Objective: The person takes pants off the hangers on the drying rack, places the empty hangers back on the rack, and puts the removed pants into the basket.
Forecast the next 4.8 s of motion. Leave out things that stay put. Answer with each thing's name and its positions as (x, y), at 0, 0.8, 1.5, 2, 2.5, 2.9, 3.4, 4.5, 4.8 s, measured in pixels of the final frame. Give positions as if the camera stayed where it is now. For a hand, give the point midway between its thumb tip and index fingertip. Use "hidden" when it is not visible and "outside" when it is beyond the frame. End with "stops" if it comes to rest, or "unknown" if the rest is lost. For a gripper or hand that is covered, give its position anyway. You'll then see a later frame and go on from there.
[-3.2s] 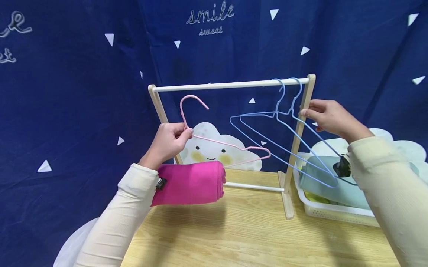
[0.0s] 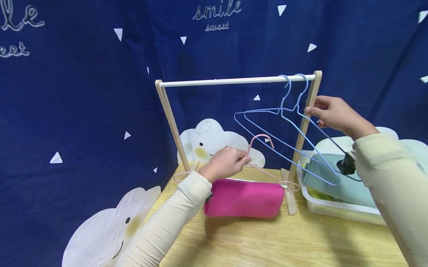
folded magenta pants: (243, 199) (248, 201) (251, 201) (253, 205) (255, 206) (261, 211) (262, 210) (262, 213) (261, 215)
right hand: (307, 106) (328, 104) unknown

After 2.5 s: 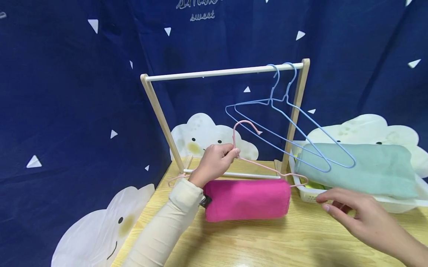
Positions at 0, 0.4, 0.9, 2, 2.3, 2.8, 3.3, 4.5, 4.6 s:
pink wire hanger: (236, 164) (238, 163) (239, 163) (241, 164) (240, 165) (243, 165) (242, 167) (246, 170) (245, 170)
folded magenta pants: (247, 200) (253, 205) (254, 204) (254, 206) (254, 208) (254, 209) stops
left hand: (238, 155) (239, 154) (241, 154) (244, 156) (243, 157) (246, 158) (246, 159) (250, 162) (249, 163)
right hand: (322, 204) (305, 206) (294, 202) (281, 197) (282, 193) (279, 195) stops

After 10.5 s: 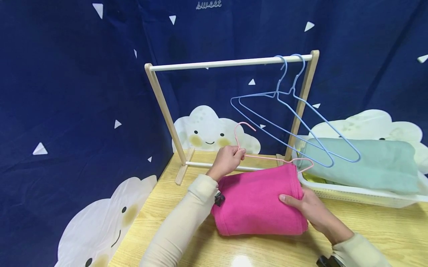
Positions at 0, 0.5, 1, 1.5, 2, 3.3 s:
pink wire hanger: (241, 161) (240, 160) (237, 159) (236, 159) (237, 159) (215, 157)
folded magenta pants: (260, 202) (261, 202) (261, 199) (262, 199) (265, 198) (279, 201)
left hand: (245, 155) (244, 155) (241, 154) (240, 153) (240, 153) (215, 150)
right hand: (281, 195) (282, 194) (284, 192) (284, 193) (288, 195) (301, 188)

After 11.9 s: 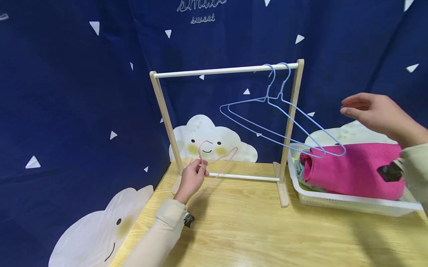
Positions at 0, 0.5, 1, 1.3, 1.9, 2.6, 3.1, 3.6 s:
pink wire hanger: (205, 170) (207, 171) (211, 173) (213, 174) (214, 175) (216, 171) (214, 171) (213, 177)
left hand: (209, 165) (211, 166) (215, 167) (217, 169) (219, 169) (220, 165) stops
right hand: (346, 106) (310, 93) (300, 90) (296, 92) stops

